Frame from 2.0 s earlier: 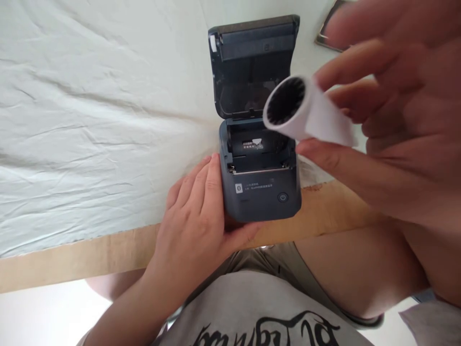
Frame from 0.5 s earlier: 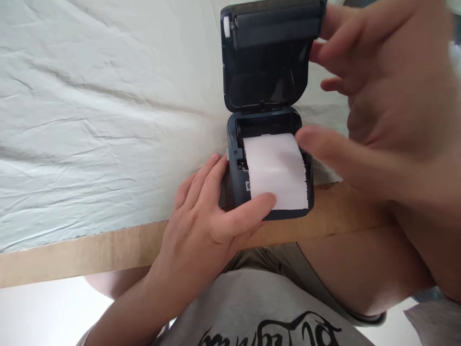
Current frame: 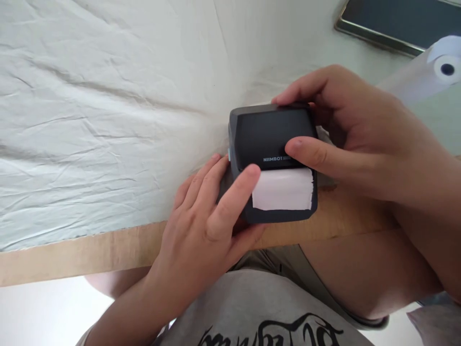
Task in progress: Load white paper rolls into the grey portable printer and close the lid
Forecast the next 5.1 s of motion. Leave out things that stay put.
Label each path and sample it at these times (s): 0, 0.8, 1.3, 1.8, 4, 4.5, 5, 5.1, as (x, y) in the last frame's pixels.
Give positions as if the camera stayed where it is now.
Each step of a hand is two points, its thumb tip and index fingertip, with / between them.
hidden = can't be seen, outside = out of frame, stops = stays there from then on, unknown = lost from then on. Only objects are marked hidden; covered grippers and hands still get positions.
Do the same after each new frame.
thin white paper roll with wide black core: (282, 185) (282, 185) (282, 185) (282, 185) (350, 110) (329, 116) stops
white paper roll with narrow core: (421, 77) (421, 77) (421, 77) (421, 77) (421, 77) (421, 77) (413, 91) (412, 93)
left hand: (258, 215)/(263, 171) (270, 215)/(238, 133) (270, 215)/(244, 131) (265, 211)/(243, 140) (271, 217)/(237, 143) (270, 218)/(237, 146) (268, 212)/(237, 143) (267, 212)/(239, 143)
right hand: (280, 141)/(274, 114) (290, 130)/(288, 113) (287, 139)/(282, 115) (286, 154)/(274, 89) (312, 125)/(325, 113) unknown

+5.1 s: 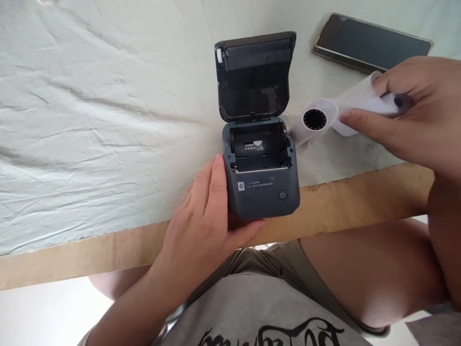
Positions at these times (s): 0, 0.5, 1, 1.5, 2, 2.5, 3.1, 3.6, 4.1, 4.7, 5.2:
white paper roll with narrow core: (375, 106) (364, 118) (351, 110) (351, 103) (313, 117) (272, 132) (255, 161) (263, 162) (271, 186) stops
left hand: (259, 210)/(231, 149) (259, 213)/(229, 150) (257, 210)/(228, 151) (260, 212)/(230, 149) (261, 213)/(229, 150) (262, 217)/(231, 153) (260, 218)/(253, 165) (253, 217)/(263, 194) (254, 219)/(260, 188) (254, 212)/(245, 164) (250, 210)/(244, 164)
right hand: (334, 112)/(349, 108) (322, 130)/(337, 96) (331, 131)/(333, 85) (322, 120)/(322, 97) unknown

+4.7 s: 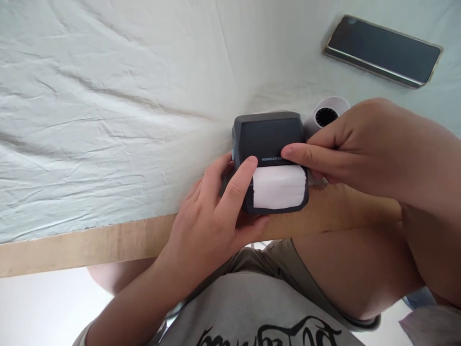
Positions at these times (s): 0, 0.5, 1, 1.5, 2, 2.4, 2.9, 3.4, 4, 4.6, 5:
grey portable printer with hinged lid: (270, 163) (270, 162) (272, 160) (273, 158) (278, 152) (277, 152) (277, 152) (275, 166) (267, 165) (269, 160) (268, 156)
left hand: (261, 209)/(255, 160) (257, 206)/(254, 160) (256, 208)/(254, 157) (254, 206)/(256, 153) (255, 208)/(262, 150) (254, 206)/(260, 150) (260, 204)/(258, 148) (270, 216)/(253, 151) (248, 210)/(252, 149) (258, 212)/(237, 141) (267, 214)/(230, 131)
right hand: (266, 155)/(327, 179) (270, 146)/(324, 178) (273, 140)/(328, 184) (274, 153)/(317, 189) (288, 159)/(330, 191) (284, 159)/(323, 188) (280, 162)/(315, 189) (286, 174)/(331, 208) (282, 178)/(334, 203) (303, 185)/(332, 212) (303, 187)/(332, 214)

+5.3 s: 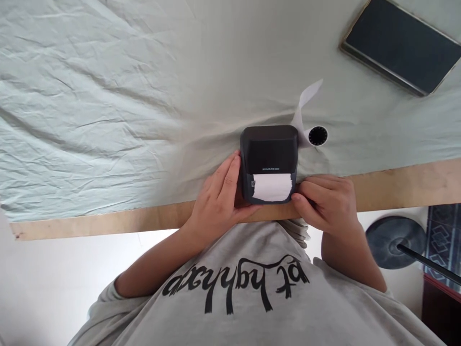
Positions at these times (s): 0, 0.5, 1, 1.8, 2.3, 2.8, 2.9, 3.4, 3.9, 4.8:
thin white paper roll with wide black core: (312, 137) (312, 137) (312, 137) (312, 137) (312, 137) (312, 137) (312, 137) (312, 137) (309, 156) (307, 168)
white paper roll with narrow core: (272, 185) (272, 185) (272, 185) (270, 154) (271, 150) (402, 150) (402, 144) (359, 128) stops
left hand: (264, 205)/(242, 151) (262, 200)/(243, 149) (264, 201)/(241, 148) (262, 200)/(242, 150) (261, 199)/(243, 149) stops
right hand: (292, 189)/(309, 206) (290, 180)/(302, 183) (281, 176)/(306, 184) (284, 149)/(292, 148) (283, 163)/(298, 155) (350, 148)/(381, 150) (345, 142)/(384, 143) (330, 154)/(366, 127) (306, 167)/(307, 142) (299, 175)/(296, 155)

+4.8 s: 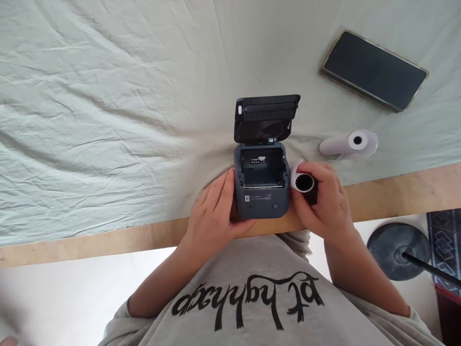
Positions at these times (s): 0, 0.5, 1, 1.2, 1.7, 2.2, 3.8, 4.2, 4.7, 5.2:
thin white paper roll with wide black core: (301, 181) (300, 179) (298, 180) (299, 181) (271, 169) (265, 161) (266, 199) stops
left hand: (258, 210)/(239, 165) (257, 210)/(238, 166) (257, 210)/(238, 165) (258, 210)/(238, 165) (259, 212)/(238, 166) (258, 210)/(238, 165) (252, 211)/(254, 194) (249, 208)/(252, 182) (248, 207)/(251, 184) (261, 212)/(236, 165)
right hand: (294, 187)/(289, 169) (294, 186)/(295, 164) (291, 188)/(289, 165) (292, 187)/(290, 166) (281, 174)/(276, 182) (273, 163)/(272, 169) unknown

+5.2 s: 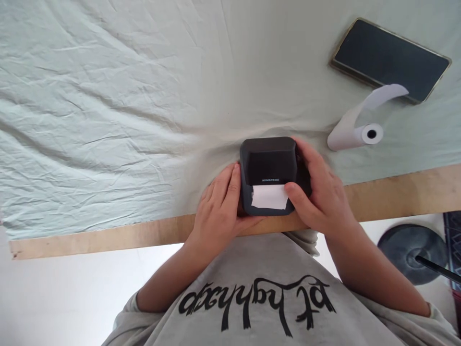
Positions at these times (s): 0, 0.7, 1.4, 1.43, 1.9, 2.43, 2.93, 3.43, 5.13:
thin white paper roll with wide black core: (269, 195) (269, 195) (268, 166) (268, 167) (292, 165) (318, 163) (315, 164) (315, 164) hidden
white paper roll with narrow core: (356, 136) (356, 136) (356, 136) (356, 136) (356, 136) (356, 136) (356, 136) (354, 144) (280, 184)
right hand: (280, 187)/(288, 139) (278, 187)/(287, 136) (277, 162)/(284, 163) (277, 164)/(284, 164) unknown

